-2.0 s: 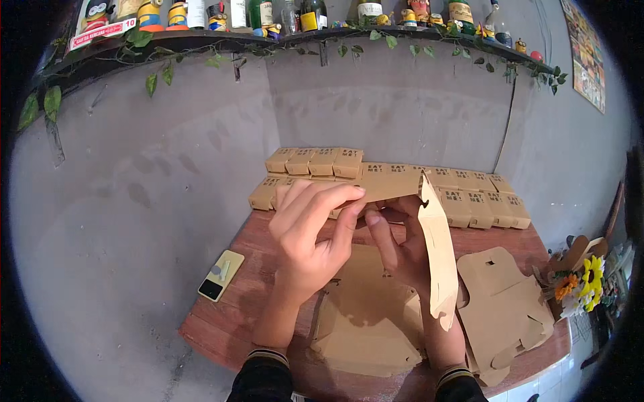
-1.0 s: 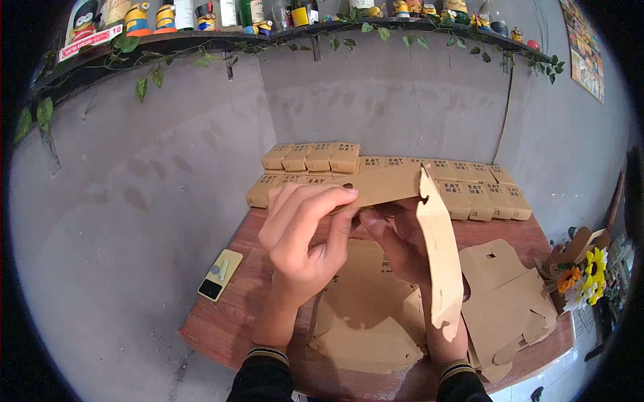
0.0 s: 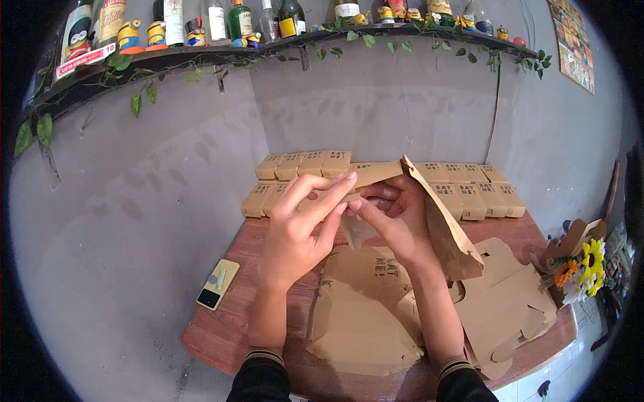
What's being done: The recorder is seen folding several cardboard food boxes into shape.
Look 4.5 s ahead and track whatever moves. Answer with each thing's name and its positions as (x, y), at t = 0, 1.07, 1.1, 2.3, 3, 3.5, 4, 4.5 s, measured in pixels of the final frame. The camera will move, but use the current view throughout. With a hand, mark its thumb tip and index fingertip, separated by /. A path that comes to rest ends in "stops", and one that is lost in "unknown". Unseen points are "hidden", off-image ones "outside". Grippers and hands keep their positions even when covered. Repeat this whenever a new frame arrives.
brown cardboard clamshell food box: (408, 179) (406, 169) (411, 166) (340, 194) (373, 161) (369, 146) (348, 132) (317, 142)
left hand: (338, 205)/(354, 174) (347, 198)/(353, 176) (349, 199)/(355, 177) (310, 198)/(296, 191) (366, 209)/(361, 211) (362, 193)/(360, 193) (368, 196)/(368, 196) (364, 200)/(364, 190)
right hand: (350, 204)/(357, 177) (362, 198)/(385, 156) (365, 199)/(393, 151) (392, 205)/(398, 208) (391, 179)/(384, 193) (382, 190)/(383, 163) (388, 196)/(385, 164) (382, 197)/(380, 166)

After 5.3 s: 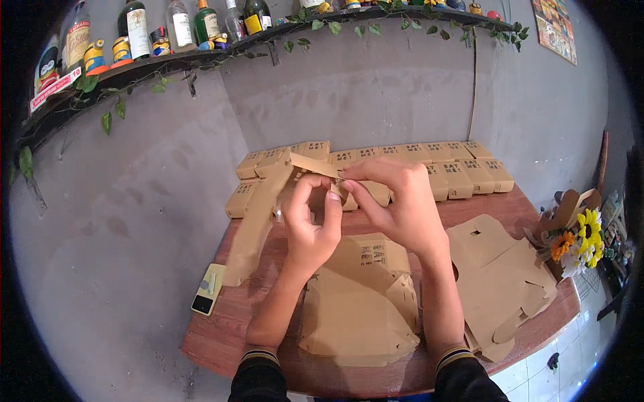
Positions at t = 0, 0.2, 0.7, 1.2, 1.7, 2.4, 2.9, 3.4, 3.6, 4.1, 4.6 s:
brown cardboard clamshell food box: (277, 186) (277, 196) (282, 194) (286, 216) (289, 215) (250, 200) (250, 198) (248, 205) (259, 206) (284, 224) (316, 200)
left hand: (334, 193)/(332, 184) (334, 194)/(332, 182) (340, 193)/(338, 183) (320, 200)/(320, 179) (329, 198)/(328, 190) (309, 192)/(307, 181) (310, 188)/(306, 178) (317, 194)/(314, 182) (317, 191)/(307, 174) (321, 198)/(311, 173) (347, 210)/(332, 168)
right hand: (351, 185)/(351, 178) (349, 181)/(353, 177) (350, 180)/(351, 177) (347, 185)/(354, 189) (341, 199)/(354, 184) (331, 186)/(338, 183) (323, 193)/(332, 185) (331, 185)/(336, 183) (331, 184)/(336, 182) (334, 189)/(334, 172) (367, 175)/(373, 173)

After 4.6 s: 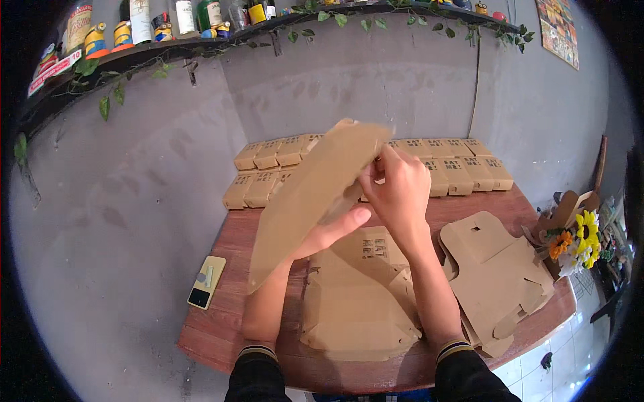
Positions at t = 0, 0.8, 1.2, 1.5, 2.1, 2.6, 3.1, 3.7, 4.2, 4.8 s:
brown cardboard clamshell food box: (320, 191) (349, 149) (331, 150) (338, 150) (324, 171) (307, 198) (365, 243) (369, 246) (373, 249) (378, 215)
left hand: (351, 201)/(338, 159) (285, 168)/(307, 165) (330, 190)/(332, 158) (310, 184)/(323, 148) (300, 172)/(297, 155) (307, 161)/(281, 141) outside outside (335, 298)/(366, 258) (355, 213)/(347, 215)
right hand: (372, 167)/(377, 165) (382, 159)/(389, 168) (373, 156)/(394, 119) (396, 146)/(393, 114) (386, 161)/(376, 137) (345, 184)/(333, 162) (407, 210)/(389, 202) (408, 198)/(399, 193) (432, 207)/(422, 208) unknown

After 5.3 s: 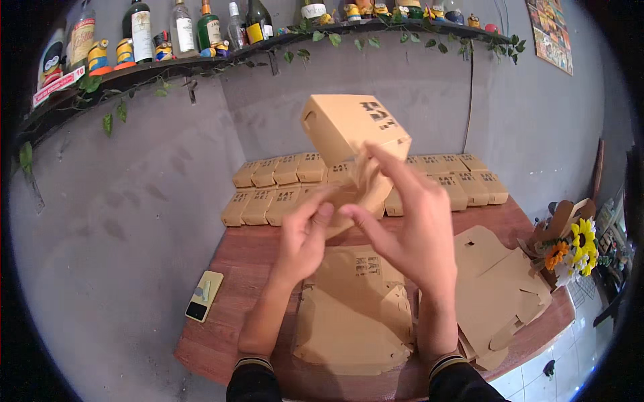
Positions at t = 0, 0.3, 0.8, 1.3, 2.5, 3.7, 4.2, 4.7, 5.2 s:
brown cardboard clamshell food box: (354, 161) (305, 163) (296, 172) (300, 177) (282, 180) (278, 188) (267, 182) (288, 195) (284, 190)
left hand: (326, 203)/(337, 192) (328, 202)/(335, 191) (301, 193)/(308, 195) (312, 198)/(314, 190) (295, 189)/(280, 159) (297, 206)/(277, 163) (287, 205)/(263, 160) (303, 219)/(283, 180) (304, 212)/(296, 179)
right hand: (355, 207)/(374, 150) (349, 191)/(344, 176) (335, 207)/(324, 197) (334, 198)/(335, 189) unknown

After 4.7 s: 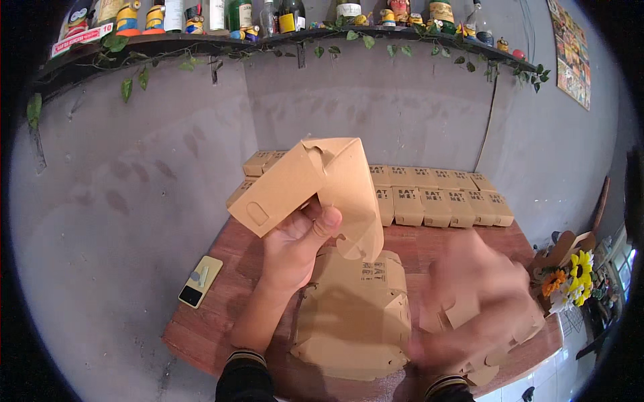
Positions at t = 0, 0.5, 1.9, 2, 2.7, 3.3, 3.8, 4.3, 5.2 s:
brown cardboard clamshell food box: (317, 189) (314, 183) (302, 188) (301, 188) (307, 174) (319, 184) (365, 177) (380, 166) (339, 239)
left hand: (330, 215)/(313, 173) (331, 208)/(325, 173) (330, 219)/(330, 181) (329, 219)/(328, 181) (349, 235)/(336, 188) (364, 247)/(362, 203) (300, 216)/(324, 191) (332, 210)/(323, 196) (334, 202)/(334, 206)
right hand: (420, 324)/(405, 323) (365, 258)/(363, 228) (348, 210)/(362, 199) (347, 209)/(360, 199) (347, 217)/(371, 172) (359, 200)/(371, 153) (432, 158)/(410, 153) (483, 165)/(506, 154) (362, 221)/(354, 206)

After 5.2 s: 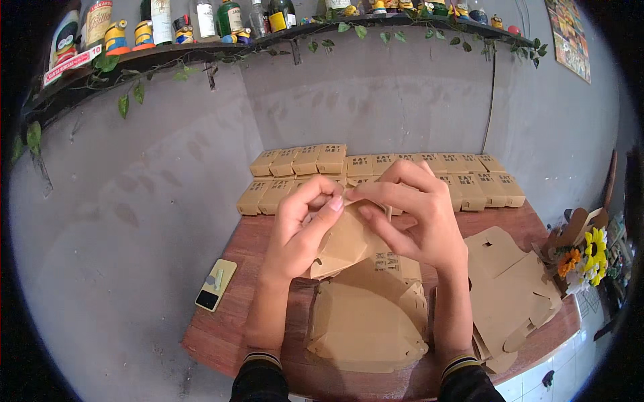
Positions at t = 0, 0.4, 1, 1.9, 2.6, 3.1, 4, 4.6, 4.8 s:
brown cardboard clamshell food box: (347, 233) (343, 237) (341, 219) (342, 203) (325, 195) (342, 185) (377, 190) (371, 138) (381, 137)
left hand: (339, 196)/(340, 200) (343, 199)/(345, 208) (315, 197)/(305, 159) (358, 213)/(345, 175) (363, 216)/(352, 183) (387, 241)/(397, 220) (359, 288)/(357, 250) (373, 224)/(386, 215) (363, 207)/(389, 196)
right hand: (369, 213)/(359, 198) (368, 218)/(366, 208) (358, 274)/(340, 211) (368, 206)/(376, 197) (366, 212)/(376, 179) (408, 229)/(399, 162) (438, 160)/(436, 147) (414, 183)/(424, 142) (411, 202)/(421, 150)

